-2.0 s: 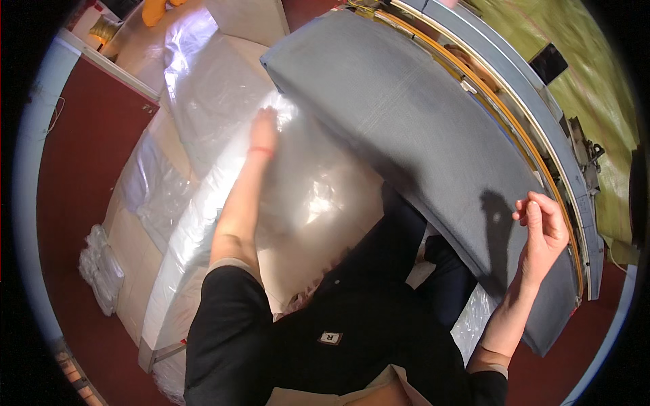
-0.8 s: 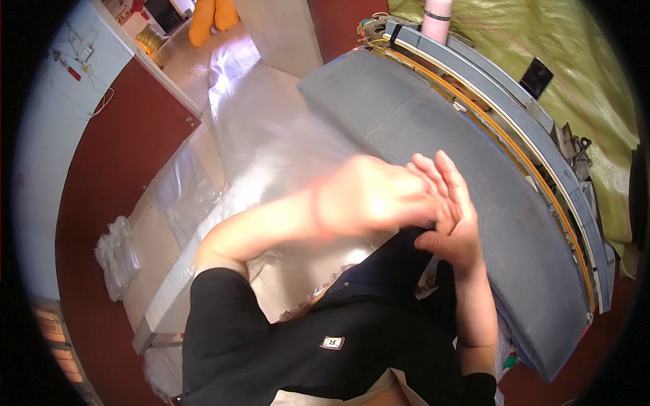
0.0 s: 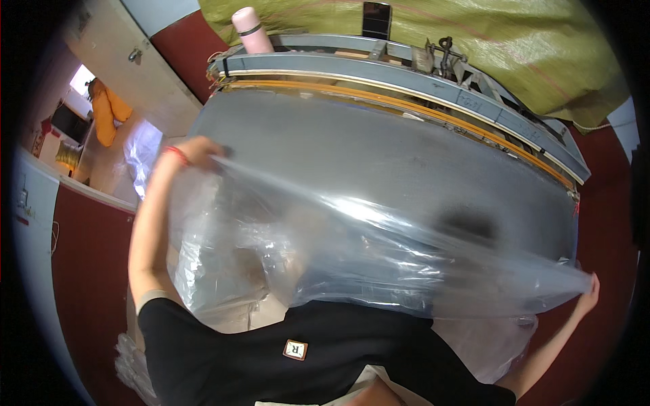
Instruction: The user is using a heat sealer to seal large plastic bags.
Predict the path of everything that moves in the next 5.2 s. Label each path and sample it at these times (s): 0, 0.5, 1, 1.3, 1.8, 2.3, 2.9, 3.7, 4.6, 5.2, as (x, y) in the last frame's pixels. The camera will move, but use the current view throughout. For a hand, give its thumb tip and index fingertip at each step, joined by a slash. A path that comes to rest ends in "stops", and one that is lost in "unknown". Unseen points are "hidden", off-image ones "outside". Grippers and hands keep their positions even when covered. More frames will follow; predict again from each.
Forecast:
large clear plastic bag: (350, 239) (366, 197) (395, 202) (382, 196) (274, 225) (254, 239) (205, 243) (322, 220) (401, 236) (385, 207)
left hand: (214, 169)/(223, 159) (247, 120)/(239, 109) (208, 119)/(203, 110) (199, 117)/(193, 113) (179, 264)/(170, 261) (175, 352)/(178, 352) (249, 183)/(247, 172) (175, 277)/(171, 275) (342, 159)/(347, 150) (321, 131)/(313, 128)
right hand: (593, 279)/(594, 273) (563, 233)/(563, 239) (533, 226)/(544, 215) (543, 217)/(556, 209) (562, 186)/(569, 181) (544, 161)/(553, 149) (290, 206)/(279, 178) (461, 112)/(454, 113) (529, 268)/(533, 266) (514, 190)/(526, 176)

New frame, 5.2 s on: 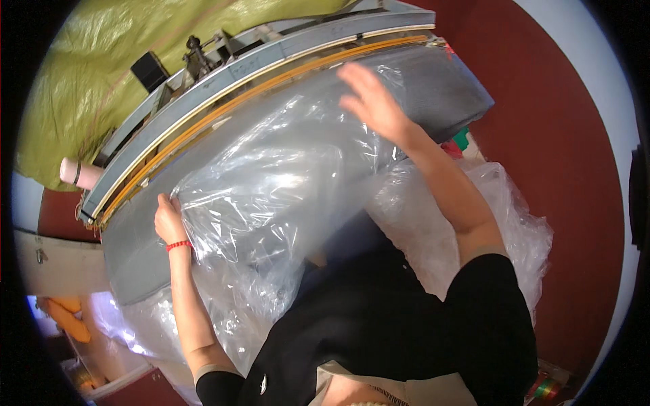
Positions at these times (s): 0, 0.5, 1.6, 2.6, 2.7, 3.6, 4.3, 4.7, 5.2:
large clear plastic bag: (274, 203) (267, 210) (296, 198) (294, 202) (294, 202) (270, 234) (252, 253) (221, 259) (247, 242)
left hand: (175, 195)/(170, 198) (167, 184)/(168, 181) (152, 222)/(154, 233) (152, 222)/(154, 235) (152, 222)/(154, 234) (193, 246)/(201, 235) (162, 307)/(157, 292) (100, 288)/(89, 280) (175, 263)/(158, 247)
right hand: (361, 91)/(362, 70) (292, 179)/(279, 108) (442, 114)/(446, 123) (443, 148)/(453, 155) (444, 141)/(454, 148) (463, 76)/(469, 75) (475, 72)/(480, 73) stops

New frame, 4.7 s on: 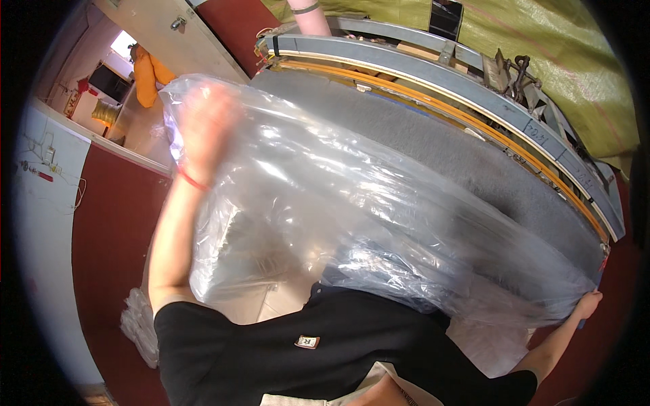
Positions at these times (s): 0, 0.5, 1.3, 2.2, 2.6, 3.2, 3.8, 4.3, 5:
large clear plastic bag: (355, 213) (377, 219) (387, 239) (460, 208) (460, 207) (424, 203) (360, 231) (343, 253) (404, 207)
left hand: (228, 116)/(227, 100) (318, 174)/(319, 146) (312, 148)/(309, 143) (298, 64)/(298, 70) (292, 65)/(297, 69) (303, 97)/(305, 95) (275, 185)/(276, 185) (216, 156)/(224, 149) (258, 103)/(250, 88)
right hand: (597, 288)/(596, 294) (597, 286)/(597, 291) (603, 304)/(600, 306) (602, 234)/(600, 237) (607, 241)/(605, 242) (615, 280)/(617, 283) (420, 163)/(425, 164) (598, 334)/(598, 333) (593, 300)/(593, 303)

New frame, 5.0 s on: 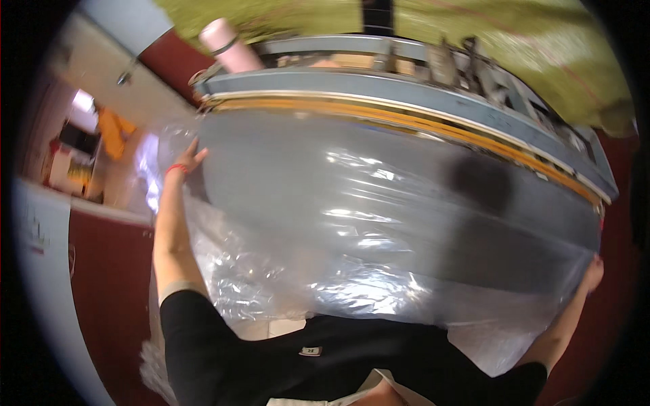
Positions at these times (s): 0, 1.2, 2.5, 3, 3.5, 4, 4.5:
large clear plastic bag: (366, 228) (413, 268) (359, 230) (370, 242) (373, 244) (430, 224) (440, 217)
left hand: (206, 151)/(196, 138) (317, 315)/(330, 308) (280, 182)/(274, 157) (293, 143)/(283, 142) (294, 155)/(287, 144) (239, 109)/(238, 116) (239, 104)/(241, 107)
right hand: (596, 255)/(597, 257) (594, 238)/(594, 237) (596, 240)/(596, 242) (604, 278)/(602, 276) (602, 285)/(602, 282) (590, 196)/(589, 198) (595, 196)/(594, 197)

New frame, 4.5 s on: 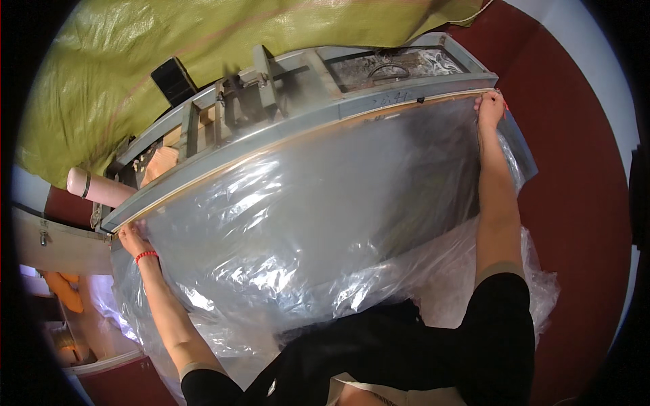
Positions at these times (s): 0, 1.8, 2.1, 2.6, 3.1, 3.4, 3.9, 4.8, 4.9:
large clear plastic bag: (315, 223) (280, 327) (266, 284) (273, 269) (288, 251) (278, 279) (279, 267) (307, 242) (306, 234)
left hand: (128, 220)/(130, 221) (126, 334)/(125, 329) (114, 270)/(105, 264) (133, 285)/(123, 278) (233, 341)/(219, 323) (178, 279)/(175, 274) (176, 236)/(159, 219) (128, 227)/(133, 233) (127, 222)/(131, 226)
right hand: (485, 91)/(485, 93) (540, 137)/(537, 139) (530, 136)/(529, 138) (518, 138)/(521, 137) (516, 135)/(519, 135) (516, 133)/(519, 134) (516, 135)/(519, 135) (474, 96)/(474, 98) (467, 90)/(467, 93)

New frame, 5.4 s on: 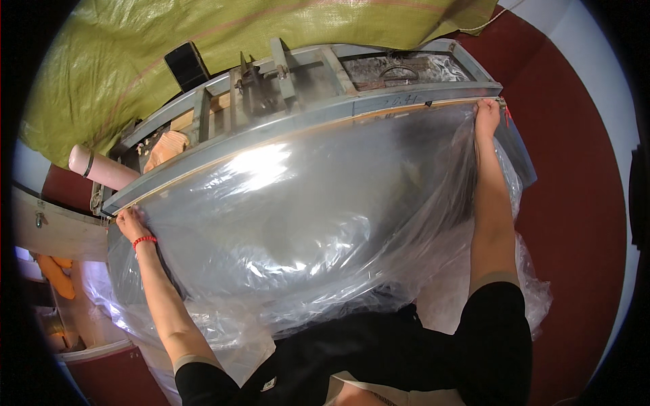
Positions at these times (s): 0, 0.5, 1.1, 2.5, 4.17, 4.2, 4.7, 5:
large clear plastic bag: (310, 223) (316, 236) (261, 326) (264, 261) (272, 295) (266, 290) (278, 264) (286, 260)
left hand: (126, 206)/(127, 207) (139, 226)/(144, 236) (192, 278)/(189, 278) (149, 244)/(134, 234) (99, 318)/(94, 316) (85, 308)/(80, 309) (169, 260)/(160, 246) (186, 234)/(180, 223)
right hand: (480, 100)/(482, 100) (514, 132)/(514, 129) (247, 268)/(225, 249) (524, 140)/(526, 140) (506, 126)/(506, 128) (506, 126)/(505, 128) (511, 128)/(510, 132) (524, 133)/(518, 136)

